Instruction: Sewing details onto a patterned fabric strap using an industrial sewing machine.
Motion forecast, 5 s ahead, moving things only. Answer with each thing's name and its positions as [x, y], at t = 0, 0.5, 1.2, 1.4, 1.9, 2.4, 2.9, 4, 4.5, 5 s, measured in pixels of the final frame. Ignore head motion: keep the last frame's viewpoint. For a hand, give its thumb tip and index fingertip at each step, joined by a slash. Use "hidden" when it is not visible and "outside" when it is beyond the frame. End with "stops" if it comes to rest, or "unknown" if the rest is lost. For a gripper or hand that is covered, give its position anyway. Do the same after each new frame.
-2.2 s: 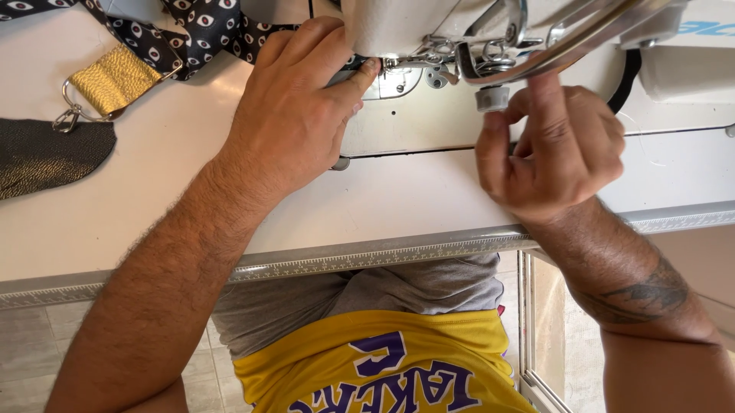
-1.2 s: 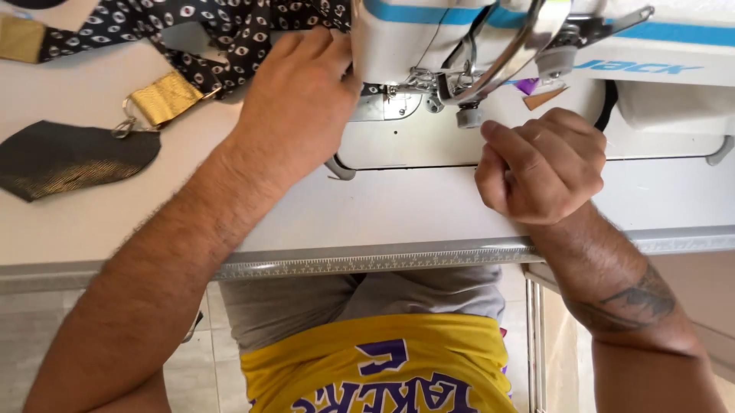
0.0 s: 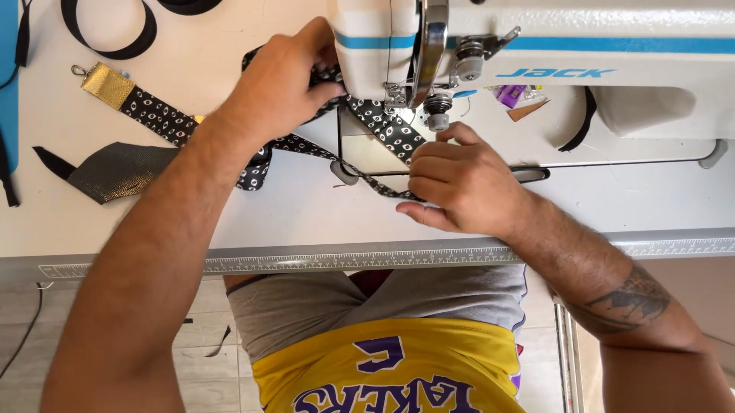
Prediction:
black eye-patterned fabric strap with gold ends: [322, 98] [306, 120] [282, 183] [291, 185] [302, 182] [300, 185] [302, 184] [305, 180] stops
left hand: [335, 98]/[328, 56] [355, 172]/[315, 166] [388, 181]/[382, 167] [397, 183]/[393, 161] [401, 177]/[400, 162] [402, 179]/[398, 162] [392, 179]/[398, 160] [392, 170]/[397, 146] [394, 172]/[397, 143] [392, 166]/[400, 146]
right hand: [395, 202]/[425, 194] [393, 183]/[423, 141] [392, 195]/[407, 132] [396, 199]/[407, 131] [409, 205]/[407, 126] [406, 216]/[399, 139] [396, 219]/[396, 139] [396, 211]/[397, 129] [395, 206]/[396, 127] [404, 193]/[412, 125]

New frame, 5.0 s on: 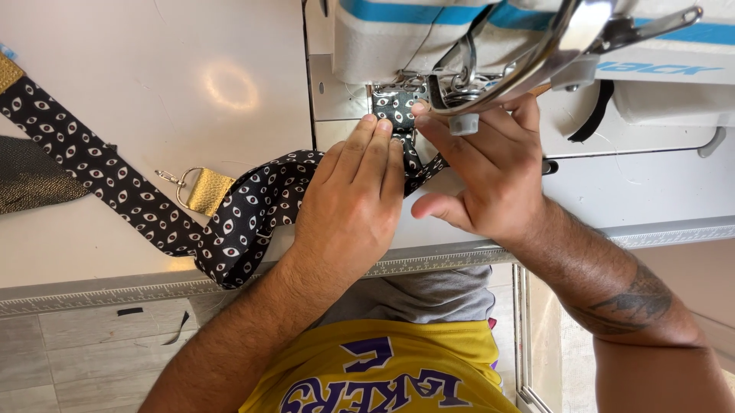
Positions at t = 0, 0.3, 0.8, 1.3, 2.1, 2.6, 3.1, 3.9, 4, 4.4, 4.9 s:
black eye-patterned fabric strap with gold ends: [278, 187] [279, 184] [276, 189] [276, 191] [277, 186] [269, 194] [181, 153] [202, 141] [202, 140] [205, 147] [211, 141]
left hand: [390, 171]/[398, 143] [389, 165]/[399, 143] [392, 167]/[400, 142] [393, 163]/[400, 142] [396, 159]/[403, 142] [398, 150]/[413, 129] [316, 99]/[313, 65] [337, 102]/[343, 78] [335, 104]/[344, 77] [342, 120]/[350, 104] [350, 127]/[354, 102]
right hand: [414, 216]/[419, 120] [480, 146]/[525, 98] [475, 137]/[501, 98] [511, 127]/[500, 106] [504, 119]/[509, 88] [485, 113]/[485, 111] [478, 175]/[506, 166] [387, 264]/[385, 158] [388, 262]/[386, 158] [386, 262]/[381, 153] [377, 247]/[380, 147]

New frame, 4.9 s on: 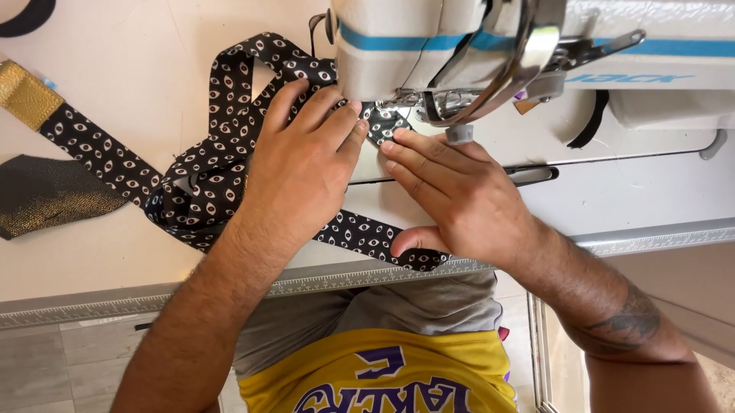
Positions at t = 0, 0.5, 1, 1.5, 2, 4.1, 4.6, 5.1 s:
black eye-patterned fabric strap with gold ends: [230, 158] [224, 162] [222, 161] [223, 160] [224, 161] [213, 135] [285, 212] [325, 243]
left hand: [355, 142]/[359, 119] [348, 133]/[355, 112] [347, 136]/[357, 113] [347, 128]/[354, 112] [348, 123]/[356, 105] [335, 112]/[351, 69] [350, 127]/[349, 103] [344, 210]/[354, 196]
right hand: [383, 253]/[384, 160] [384, 239]/[391, 151] [384, 228]/[389, 148] [391, 222]/[394, 138] [421, 202]/[437, 142] unknown

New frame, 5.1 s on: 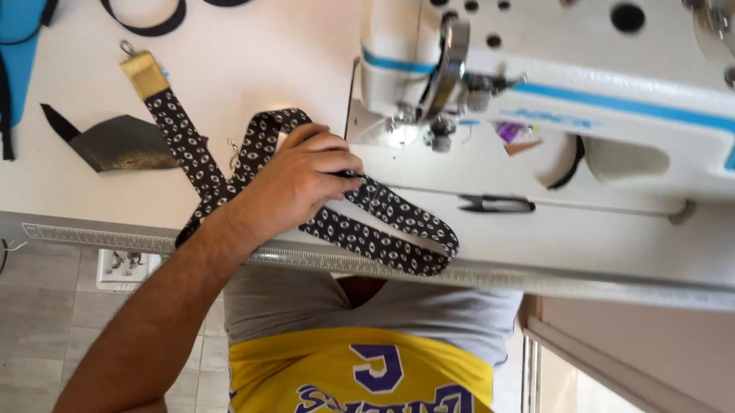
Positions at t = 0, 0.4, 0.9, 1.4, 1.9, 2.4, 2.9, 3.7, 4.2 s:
black eye-patterned fabric strap with gold ends: [327, 218] [252, 177] [249, 180] [253, 184] [241, 190] [252, 178] [251, 167] [246, 179] [269, 167]
black thread snips: [496, 204] [496, 204] [443, 205] [392, 196] [411, 192] [403, 182] [386, 172] [380, 183] [434, 212]
left hand: [348, 195]/[358, 186] [370, 193]/[379, 196] [374, 174]/[377, 185] [366, 167]/[368, 178] [337, 149]/[357, 154] [352, 187]/[358, 178] [334, 159]/[347, 168] [342, 155]/[343, 165] [346, 194]/[335, 213]
right hand: [670, 235]/[674, 219] [482, 228]/[486, 206] [440, 205]/[436, 195] [383, 196]/[395, 187] [391, 193]/[400, 192] [386, 192]/[400, 177] [372, 181]/[386, 168] [361, 188]/[384, 181] [414, 217]/[424, 210]

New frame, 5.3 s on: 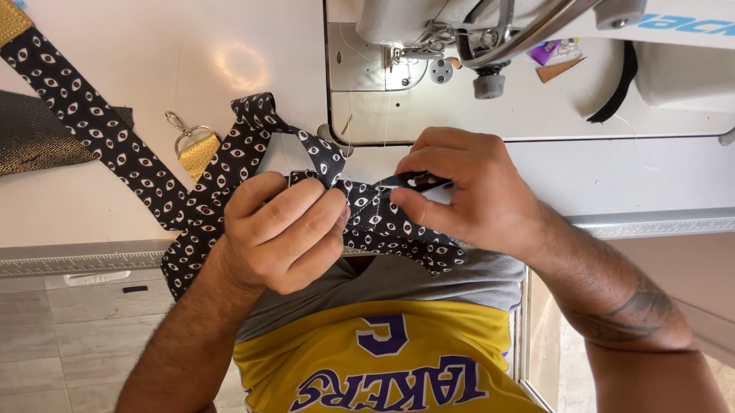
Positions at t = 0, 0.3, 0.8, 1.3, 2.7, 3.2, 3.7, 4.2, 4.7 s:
black eye-patterned fabric strap with gold ends: [241, 155] [237, 155] [238, 158] [221, 160] [209, 168] [210, 162] [215, 165] [226, 161] [235, 159]
black thread snips: [413, 181] [401, 187] [409, 176] [385, 199] [342, 180] [342, 170] [361, 172] [368, 192] [364, 192]
left hand: [337, 197]/[320, 232] [335, 197]/[328, 222] [318, 226]/[332, 234] [316, 168]/[323, 192] [308, 183]/[302, 207] [303, 178]/[294, 221] [316, 184]/[306, 210] [321, 178]/[318, 194] [324, 172]/[325, 186]
right hand: [390, 190]/[398, 175] [386, 204]/[395, 178] [387, 185]/[390, 177] [376, 211]/[385, 184] [345, 183]/[357, 153] [346, 178]/[366, 152] [358, 175]/[377, 158] [361, 194]/[376, 166] [359, 188]/[378, 171]

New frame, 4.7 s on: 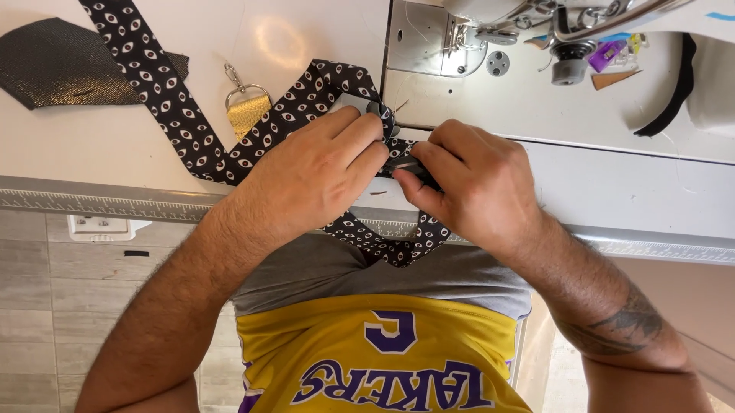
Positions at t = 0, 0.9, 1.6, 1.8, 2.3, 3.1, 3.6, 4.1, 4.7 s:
black eye-patterned fabric strap with gold ends: [281, 120] [284, 122] [286, 117] [286, 116] [290, 117] [288, 182] [327, 213] [272, 344] outside
black thread snips: [413, 168] [405, 174] [410, 173] [409, 173] [411, 173] [575, 108] [589, 139] stops
left hand: [365, 149]/[364, 163] [376, 157]/[365, 169] [367, 148]/[359, 173] [371, 153]/[369, 166] [371, 150]/[368, 167] [193, 186]/[109, 187] [338, 191]/[355, 165] [221, 324]/[222, 276] unknown
right hand: [399, 169]/[419, 154] [387, 170]/[413, 167] [394, 176]/[410, 158] [393, 177]/[411, 158] [395, 175]/[414, 158] [549, 117]/[581, 84] [391, 205]/[385, 194] [351, 237]/[335, 232] [384, 260]/[296, 198]

